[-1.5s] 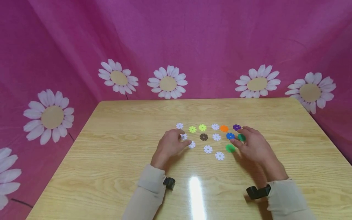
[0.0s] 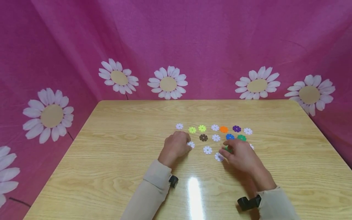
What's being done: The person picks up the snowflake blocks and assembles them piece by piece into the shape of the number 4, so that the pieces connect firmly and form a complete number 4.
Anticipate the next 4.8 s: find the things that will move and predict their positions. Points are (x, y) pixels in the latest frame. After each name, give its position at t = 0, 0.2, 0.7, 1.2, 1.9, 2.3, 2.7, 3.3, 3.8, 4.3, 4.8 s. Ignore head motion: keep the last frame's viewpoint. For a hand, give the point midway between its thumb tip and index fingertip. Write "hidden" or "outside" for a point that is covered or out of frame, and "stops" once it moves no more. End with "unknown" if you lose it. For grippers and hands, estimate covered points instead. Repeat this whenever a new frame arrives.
white snowflake block: (191, 145) (190, 145) (191, 145) (192, 146) (192, 145) (192, 144) (194, 143) (197, 144) stops
white snowflake block: (219, 157) (219, 157) (218, 156) (218, 156) (221, 154) (219, 152) (216, 148) (210, 145) (207, 145) stops
left hand: (192, 144) (191, 144) (192, 145) (193, 146) (193, 146) (194, 144) (198, 143) (201, 143) stops
right hand: (221, 147) (220, 150) (219, 154) (218, 155) (220, 154) (218, 150) (216, 144) (211, 142) (208, 142) stops

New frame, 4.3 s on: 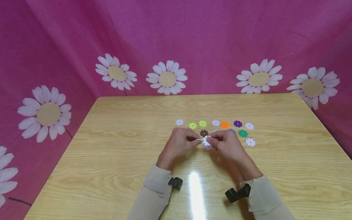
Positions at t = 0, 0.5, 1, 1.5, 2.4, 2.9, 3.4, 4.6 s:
white snowflake block: (199, 140) (198, 140) (199, 141) (196, 138) (186, 132) (185, 133) (185, 134) (188, 137)
white snowflake block: (207, 141) (206, 140) (206, 141) (203, 139) (193, 132) (192, 133) (192, 134) (196, 137)
white snowflake block: (208, 147) (208, 147) (208, 147) (208, 147) (208, 147) (208, 146) (208, 145) (208, 138)
left hand: (202, 139) (201, 139) (202, 140) (199, 138) (190, 133) (188, 134) (189, 135) (192, 139)

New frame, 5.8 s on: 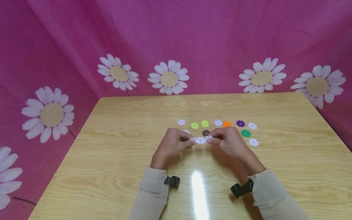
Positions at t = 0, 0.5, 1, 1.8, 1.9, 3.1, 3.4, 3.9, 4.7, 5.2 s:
white snowflake block: (193, 139) (193, 140) (193, 139) (188, 140) (188, 140) (181, 138) (181, 139) (180, 139) hidden hidden
white snowflake block: (201, 141) (201, 141) (200, 140) (195, 140) (194, 140) (186, 140) stops
white snowflake block: (208, 139) (208, 139) (207, 138) (203, 139) (202, 139) (194, 138) stops
light green snowflake block: hidden hidden hidden hidden hidden (233, 145) (233, 144) (233, 144) (227, 142) (216, 142)
left hand: (197, 140) (197, 141) (196, 140) (204, 140) (202, 140) (195, 139) stops
right hand: (208, 139) (208, 139) (207, 139) (204, 138) (207, 137) (231, 139) (232, 143) (232, 144) (227, 141) (217, 141)

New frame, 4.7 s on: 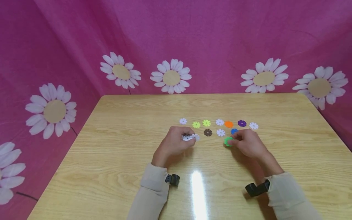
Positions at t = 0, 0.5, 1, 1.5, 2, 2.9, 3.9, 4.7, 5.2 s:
white snowflake block: (187, 138) (188, 139) (190, 139) (190, 140) (191, 140) (192, 141) (194, 141) (188, 140) (186, 139)
light green snowflake block: (228, 142) (217, 141) (211, 140) (208, 140) (207, 140) (207, 142) (207, 143) (203, 139) (200, 138)
right hand: (229, 141) (219, 140) (212, 138) (209, 138) (209, 138) (208, 139) (208, 140) (217, 130) (219, 129)

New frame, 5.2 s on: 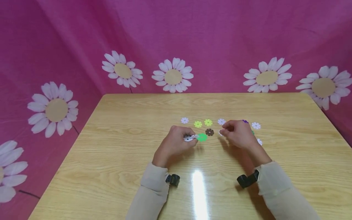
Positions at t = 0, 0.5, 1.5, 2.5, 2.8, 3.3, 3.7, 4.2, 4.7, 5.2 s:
white snowflake block: (222, 133) (221, 132) (222, 132) (218, 135) (214, 135) (212, 136) (212, 137) (212, 137) (210, 137) (205, 136)
right hand: (221, 129) (223, 131) (223, 132) (219, 135) (216, 136) (215, 138) (213, 138) (213, 138) (211, 138) (209, 137)

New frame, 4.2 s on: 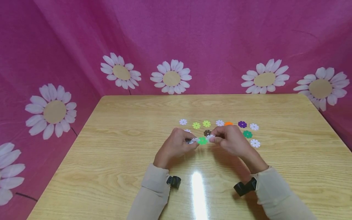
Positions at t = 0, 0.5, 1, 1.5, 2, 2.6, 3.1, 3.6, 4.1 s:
white snowflake block: (190, 142) (189, 142) (184, 141) (184, 141) (186, 143) (180, 143) stops
white snowflake block: (195, 140) (194, 140) (189, 139) (188, 139) (191, 141) (185, 141) stops
light green snowflake block: (202, 141) (201, 141) (196, 140) (196, 139) (197, 142) (192, 142) stops
white snowflake block: (210, 138) (208, 139) (203, 138) (203, 137) (205, 139) (200, 139) stops

